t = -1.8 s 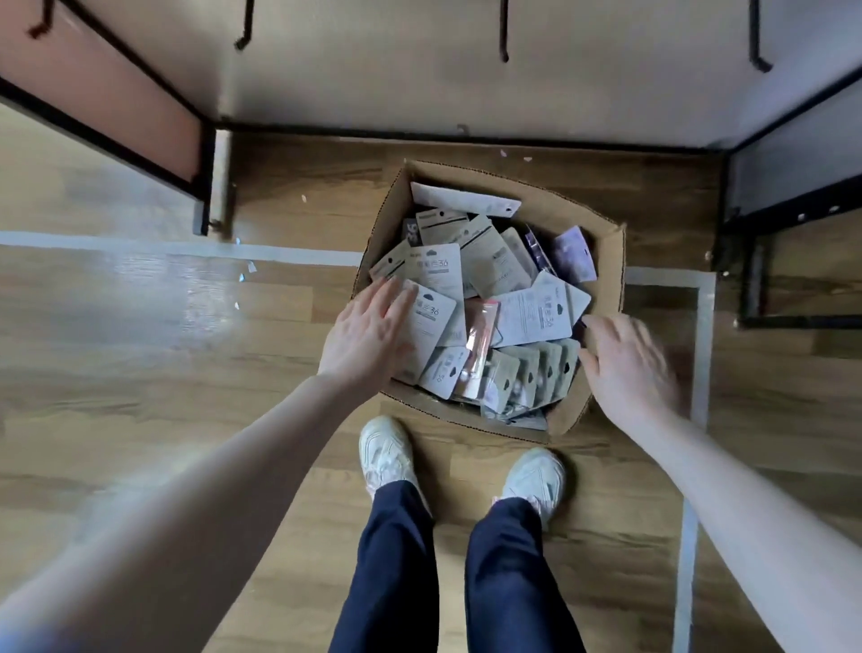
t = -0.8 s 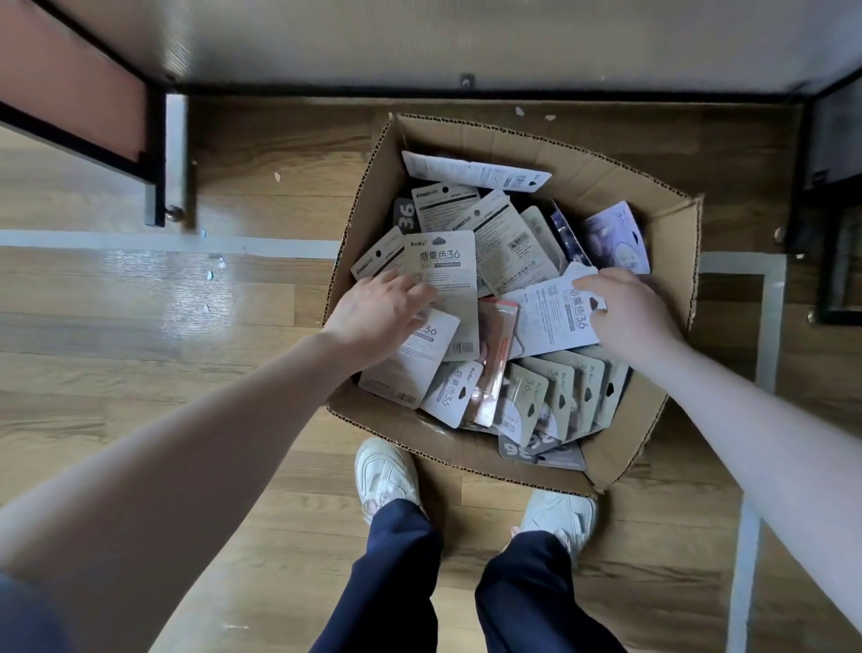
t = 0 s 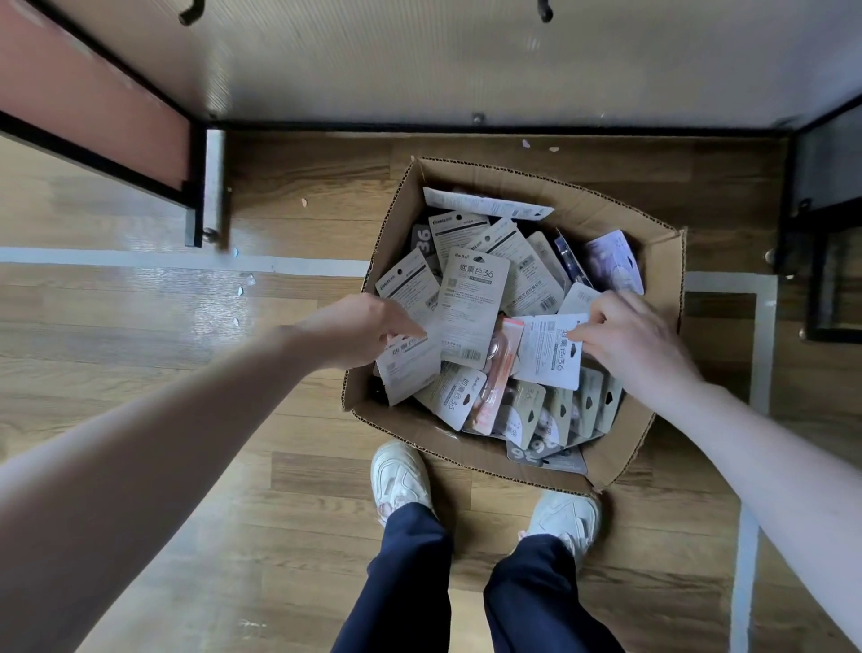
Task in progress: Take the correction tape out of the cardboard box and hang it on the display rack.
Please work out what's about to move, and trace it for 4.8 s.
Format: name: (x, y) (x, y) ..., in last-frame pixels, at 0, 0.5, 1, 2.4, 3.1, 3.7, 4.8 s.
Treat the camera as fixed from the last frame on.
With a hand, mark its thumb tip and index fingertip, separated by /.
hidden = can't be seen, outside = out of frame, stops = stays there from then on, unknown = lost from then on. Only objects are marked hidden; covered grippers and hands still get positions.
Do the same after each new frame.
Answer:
light blue correction tape pack: (408, 358) (430, 312) (288, 213) hidden hidden hidden hidden
gray-green correction tape pack: (547, 351) (583, 304) (659, 226) hidden hidden hidden hidden
left hand: (387, 325)/(427, 322) (419, 267)/(407, 267) (277, 97)/(285, 101) unknown
right hand: (582, 349)/(578, 338) (630, 272)/(626, 281) (735, 128)/(738, 153) unknown

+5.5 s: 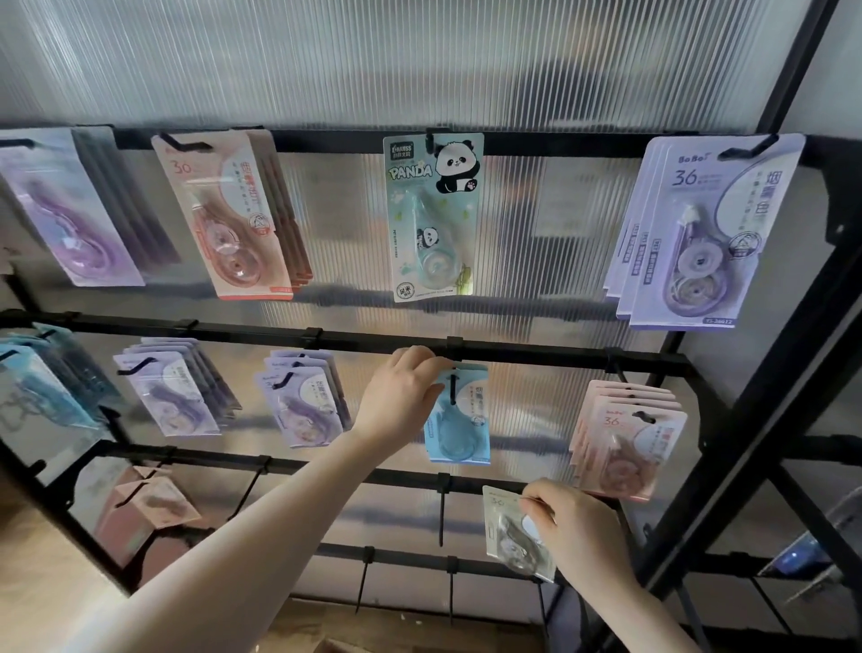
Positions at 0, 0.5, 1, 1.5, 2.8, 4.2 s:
gray-green correction tape pack: (519, 533) (471, 539) (318, 550) (249, 565) (285, 515) (283, 502)
left hand: (439, 383)/(446, 361) (361, 459)/(366, 426) (129, 528)/(135, 499) (63, 546)/(82, 527) (144, 617)/(151, 583) outside
right hand: (525, 511)/(528, 513) (469, 515)/(470, 521) (278, 533)/(277, 530) (206, 535)/(205, 538) (258, 493)/(253, 479) outside

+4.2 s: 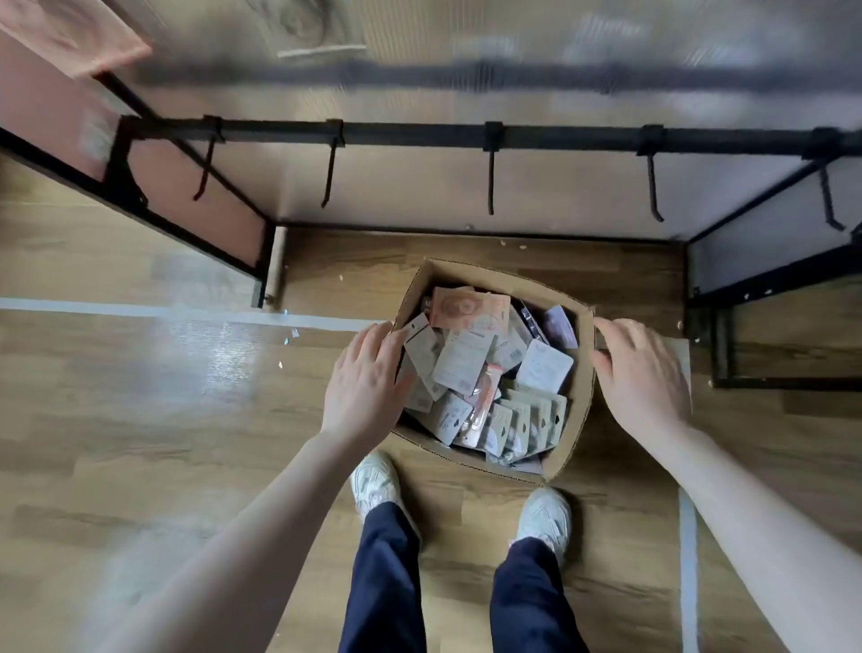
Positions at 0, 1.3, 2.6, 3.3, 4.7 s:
gray-green correction tape pack: hidden (532, 401) (469, 234) (334, 96) (384, 80)
left hand: (409, 372)/(400, 336) (477, 419)/(483, 421) (267, 196)/(267, 199) outside outside
right hand: (597, 354)/(602, 326) (555, 404)/(550, 404) (503, 174)/(491, 171) (379, 22)/(359, 10) (425, 32)/(404, 5)

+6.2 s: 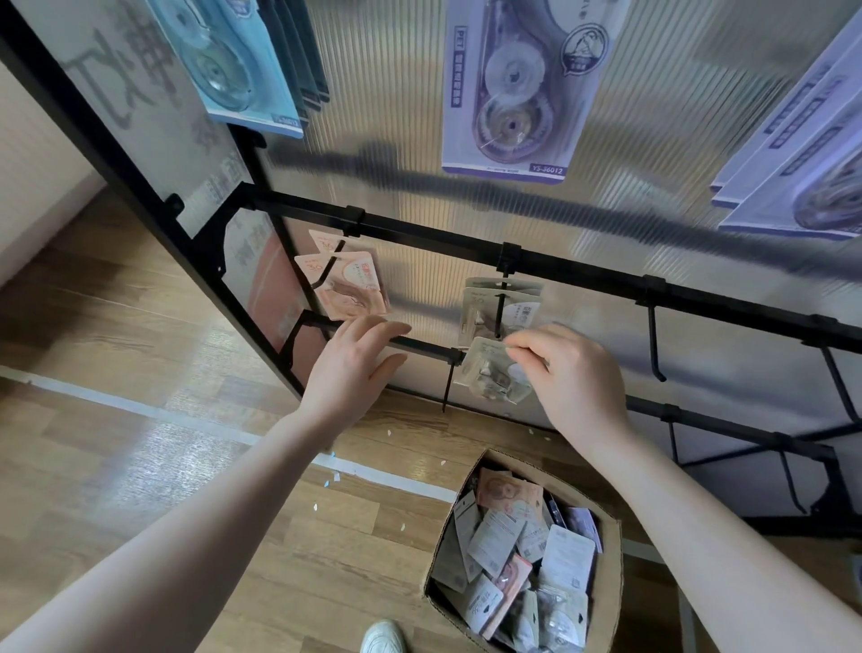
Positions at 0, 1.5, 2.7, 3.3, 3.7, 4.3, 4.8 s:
gray-green correction tape pack: (494, 372) (491, 339) (479, 314) stops
left hand: (397, 353)/(402, 326) (400, 361)/(404, 336) (480, 468)/(469, 434) (500, 521)/(505, 495) (480, 570)/(509, 540) (512, 528)/(511, 520) (502, 503)/(499, 504)
right hand: (518, 346)/(509, 343) (496, 296)/(491, 294) (615, 505)/(617, 472) (578, 523)/(577, 504) (561, 537)/(559, 518) (573, 549)/(561, 540) (587, 556)/(569, 556)

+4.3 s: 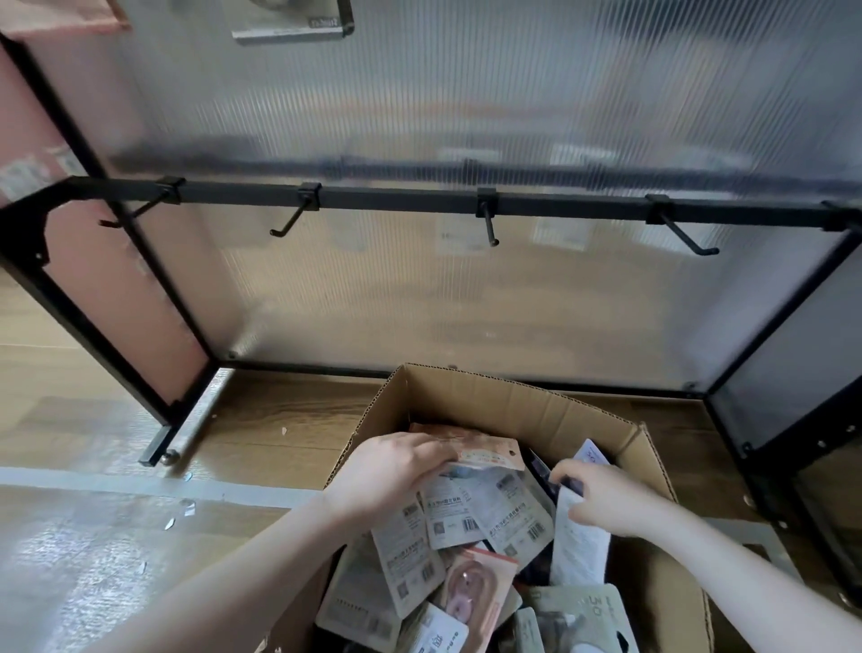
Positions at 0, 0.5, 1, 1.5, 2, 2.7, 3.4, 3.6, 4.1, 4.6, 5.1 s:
light blue correction tape pack: (451, 498) (433, 479) (429, 525) (431, 530) (432, 506) (428, 420) (399, 364) (400, 359) (347, 248) hidden hidden
white, yellow and blue correction tape pack: (580, 537) (566, 532) (522, 520) (512, 523) (509, 518) (538, 462) (573, 387) (575, 385) (538, 301) outside hidden
left hand: (451, 461)/(452, 459) (427, 423)/(426, 432) (437, 494)/(425, 449) (419, 517)/(432, 479) (423, 493)/(420, 457) (446, 426)/(433, 396) (432, 364)/(402, 337) (431, 355)/(402, 330) (367, 230)/(344, 216) unknown
right hand: (581, 506)/(556, 496) (605, 498)/(571, 501) (538, 539)/(564, 554) (522, 529)/(549, 508) (526, 548)/(505, 469) (543, 467)/(535, 425) (587, 338)/(612, 286) (584, 344)/(608, 291) (537, 267)/(568, 206) outside unknown

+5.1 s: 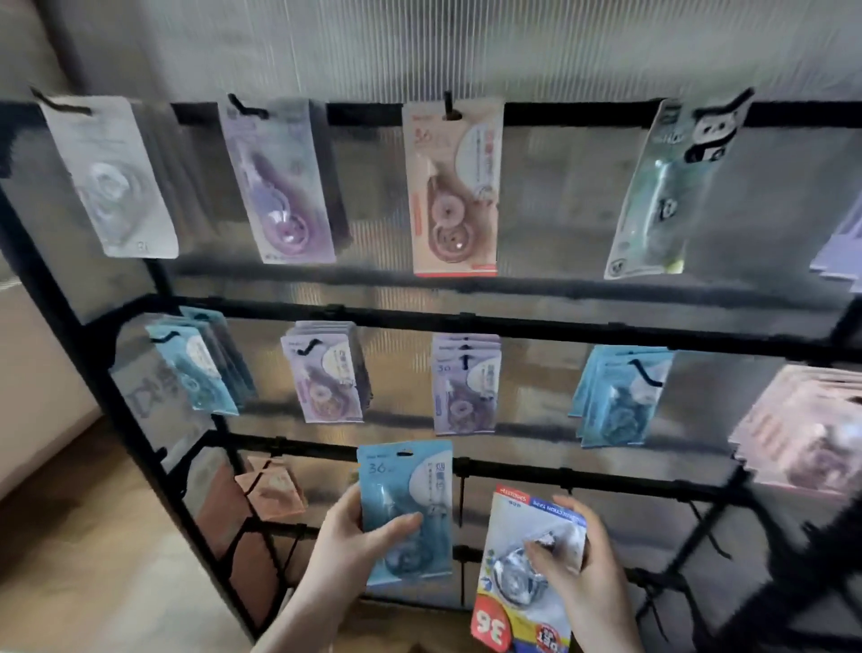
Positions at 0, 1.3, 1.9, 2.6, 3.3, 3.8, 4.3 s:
light blue correction tape pack: (407, 512) (596, 457) (631, 428) (627, 444) (641, 441) (641, 452) (663, 436)
white, yellow and blue correction tape pack: (529, 572) (632, 575) (672, 563) (694, 544) (685, 545) (680, 548) (679, 550)
left hand: (418, 526)/(407, 493) (609, 468)/(584, 445) (642, 437)/(618, 415) (635, 447)/(617, 427) (650, 446)/(629, 425) (646, 457)/(628, 432) (675, 434)/(647, 413)
right hand: (525, 552)/(545, 511) (624, 552)/(643, 517) (661, 526)/(680, 500) (679, 516)/(704, 486) (668, 513)/(694, 483) (667, 516)/(687, 489) (669, 512)/(684, 488)

